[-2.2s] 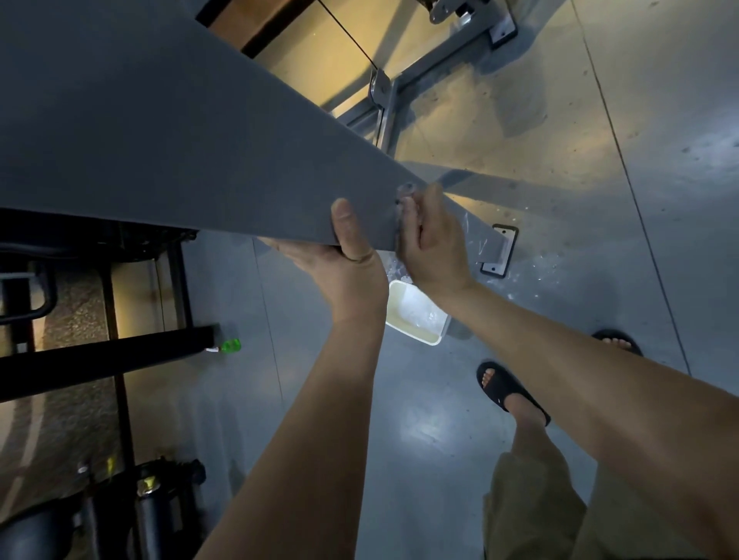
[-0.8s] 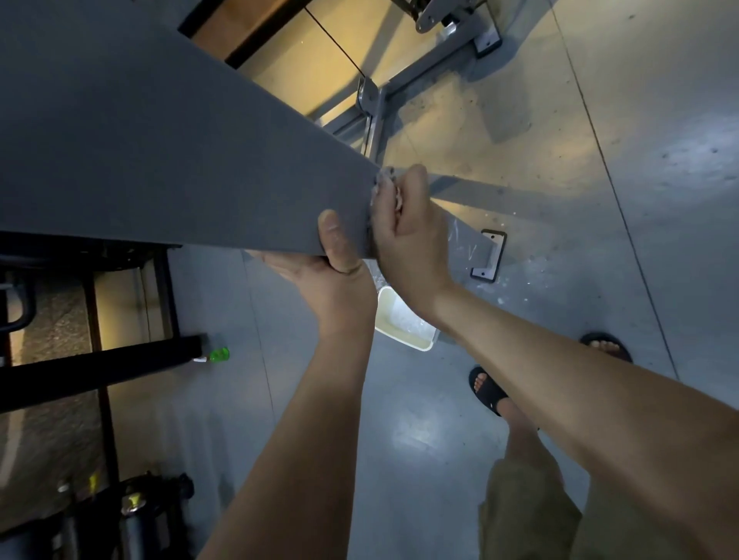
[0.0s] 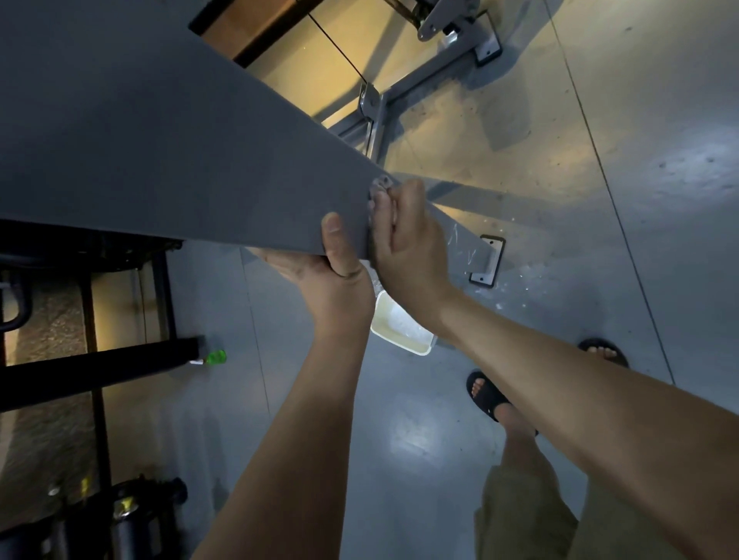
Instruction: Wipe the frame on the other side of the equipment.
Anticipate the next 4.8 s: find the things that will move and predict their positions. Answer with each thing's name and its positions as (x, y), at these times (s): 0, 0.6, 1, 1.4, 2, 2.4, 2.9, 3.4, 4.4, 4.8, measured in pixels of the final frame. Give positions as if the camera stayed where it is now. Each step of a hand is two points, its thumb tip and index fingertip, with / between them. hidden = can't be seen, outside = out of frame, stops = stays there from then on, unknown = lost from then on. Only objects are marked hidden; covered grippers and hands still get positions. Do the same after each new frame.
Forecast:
crumpled white cleaning wipe: (380, 194) (421, 261) (469, 290) (487, 302) (487, 319) (484, 319) (488, 247) (416, 223) (383, 236) (415, 230)
left hand: (330, 212)/(246, 226) (372, 285)/(352, 269) (461, 299)/(459, 298) (453, 308)/(464, 314) (445, 292)/(457, 296) (448, 311)/(439, 277) (407, 279)/(402, 276) (358, 246)/(362, 263) (262, 269)/(273, 272) (337, 233)/(278, 240)
right hand: (384, 196)/(391, 207) (425, 243)/(431, 260) (483, 271)/(490, 291) (517, 268)/(521, 295) (503, 265)/(504, 274) (476, 313)/(478, 305) (477, 254)/(483, 233) (419, 226)/(420, 226) (391, 261)/(389, 260) (418, 235)/(413, 234)

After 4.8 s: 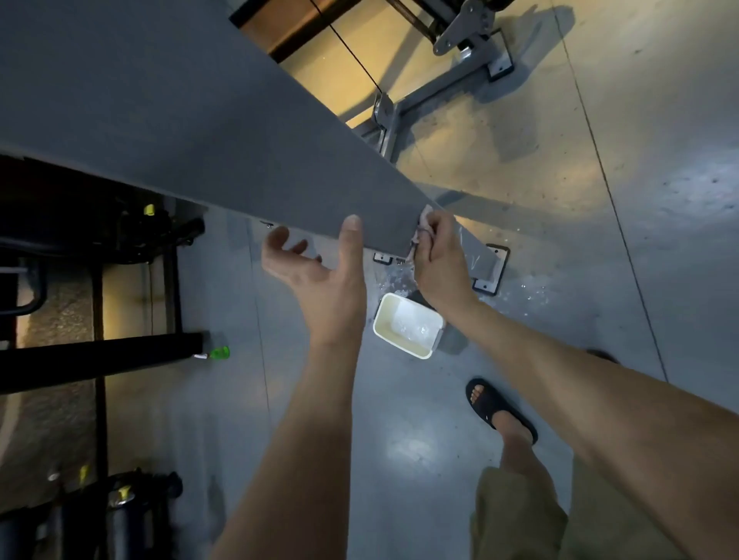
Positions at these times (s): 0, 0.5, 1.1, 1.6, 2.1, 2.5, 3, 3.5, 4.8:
crumpled white cleaning wipe: (423, 227) (437, 228) (433, 244) (457, 242) (423, 233) (434, 239) (449, 249) (440, 250) (455, 241)
left hand: (352, 220)/(296, 228) (352, 188)/(292, 203) (402, 272)/(336, 243) (402, 246)/(423, 163) (399, 235)/(410, 176) (400, 233)/(413, 173) (401, 230)/(413, 173) (416, 233)/(433, 187) (441, 229)/(449, 193)
right hand: (425, 232)/(421, 231) (443, 223)/(437, 227) (438, 233)/(441, 234) (461, 229)/(460, 228) (432, 223)/(428, 227) (438, 238)/(433, 241) (460, 242)/(453, 246) (439, 264)/(431, 260) (461, 237)/(455, 238)

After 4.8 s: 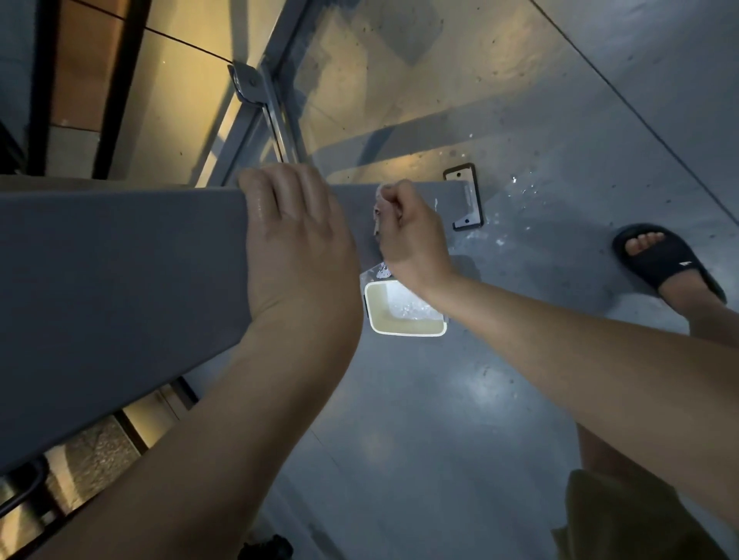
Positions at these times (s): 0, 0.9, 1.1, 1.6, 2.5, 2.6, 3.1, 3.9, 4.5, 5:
crumpled white cleaning wipe: (379, 214) (383, 200) (365, 210) (387, 193) (421, 240) (443, 240) (504, 209) (490, 204) (485, 221) (504, 245)
left hand: (319, 228)/(298, 155) (315, 223)/(290, 160) (317, 223)/(294, 164) (315, 224)/(291, 167) (322, 234)/(301, 170) (330, 237)/(301, 161) (505, 219)/(496, 196) (458, 226)/(440, 204) (476, 251)/(496, 227) (488, 241)/(489, 247)
right hand: (383, 204)/(376, 208) (387, 180)/(382, 188) (366, 184)/(364, 194) (388, 174)/(384, 182) (415, 215)/(416, 226) (434, 216)/(435, 221) (506, 208)/(495, 192) (518, 187)/(506, 154) (507, 184)/(489, 181) (504, 236)/(510, 239)

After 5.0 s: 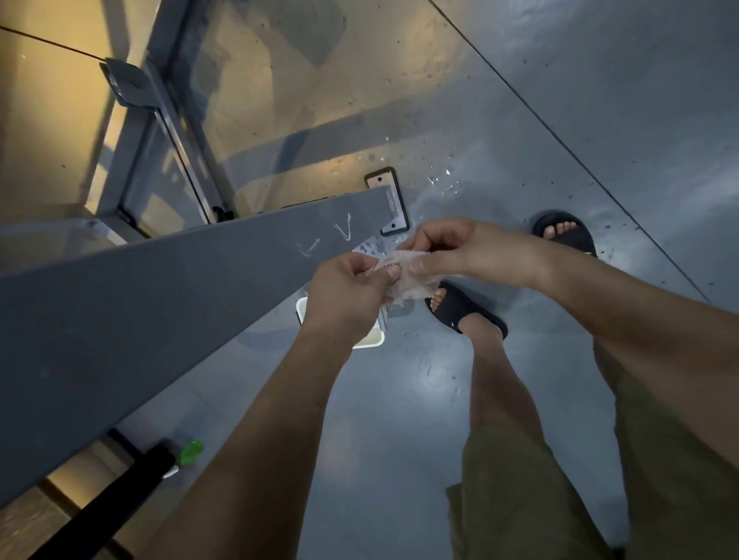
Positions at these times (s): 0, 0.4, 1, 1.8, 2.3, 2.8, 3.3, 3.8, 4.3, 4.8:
crumpled white cleaning wipe: (406, 275) (417, 276) (387, 211) (346, 217) (341, 238) (356, 238) (335, 228) (324, 230) (333, 218) (287, 238)
left hand: (392, 269)/(393, 276) (399, 260)/(391, 252) (324, 269)/(302, 225) (317, 263)/(286, 197) (322, 270)/(286, 195) (312, 264)/(277, 201) (316, 258)/(286, 205) (304, 247)/(288, 198) (324, 267)/(296, 189) (300, 322)/(254, 254)
right hand: (403, 267)/(411, 269) (421, 268)/(401, 251) (382, 210)/(389, 213) (345, 213)/(341, 213) (342, 237)/(335, 230) (359, 221)/(362, 226) (340, 213)/(341, 217) (321, 221)/(323, 220) (337, 202)/(339, 204) (284, 218)/(290, 216)

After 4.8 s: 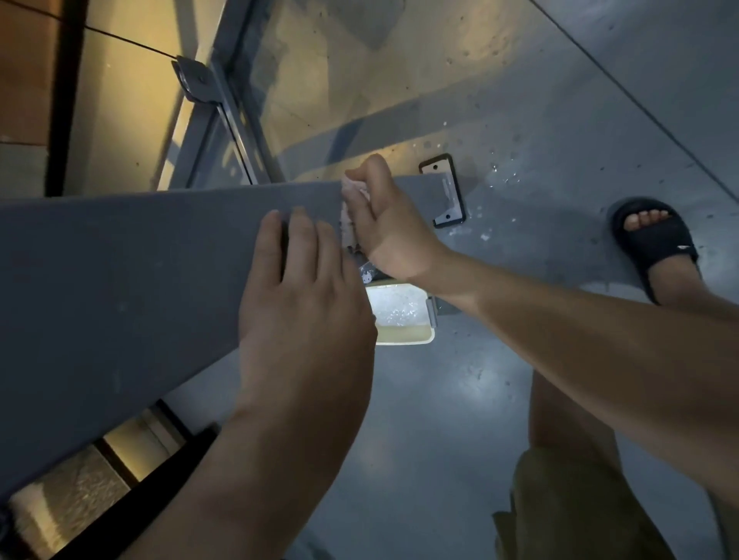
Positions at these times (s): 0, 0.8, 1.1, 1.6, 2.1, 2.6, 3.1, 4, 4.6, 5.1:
crumpled white cleaning wipe: (351, 211) (363, 236) (361, 245) (385, 241) (271, 205) (223, 248) (9, 318) hidden hidden hidden
left hand: (372, 292)/(326, 215) (356, 291)/(324, 221) (355, 298)/(317, 233) (363, 300)/(323, 227) (227, 453)/(214, 313) outside unknown
right hand: (350, 188)/(355, 187) (361, 219)/(364, 223) (365, 220)/(369, 229) (397, 213)/(397, 219) (260, 224)/(257, 198) (212, 223)/(219, 201) outside unknown

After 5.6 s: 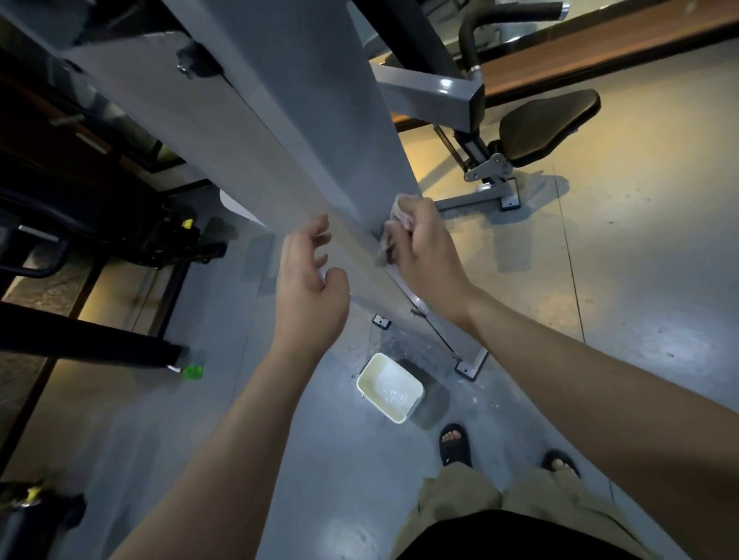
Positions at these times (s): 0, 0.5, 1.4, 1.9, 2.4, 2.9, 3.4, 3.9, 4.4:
crumpled white cleaning wipe: (394, 226) (420, 287) (437, 286) (472, 259) (497, 222) (539, 179) (526, 211) (513, 234) (484, 297)
left hand: (323, 273)/(324, 222) (398, 278)/(391, 298) (418, 298)/(423, 298) (452, 260)/(465, 260) (474, 243)/(482, 247) (523, 192)/(531, 184) (510, 222)/(511, 225) (473, 281)/(486, 279) (471, 310)/(437, 322)
right hand: (388, 217)/(397, 227) (430, 284)/(427, 281) (438, 283)/(443, 279) (470, 246)/(471, 250) (495, 211)/(505, 206) (520, 170)/(516, 165) (512, 209)/(496, 210) (508, 228)/(504, 227) (481, 289)/(469, 292)

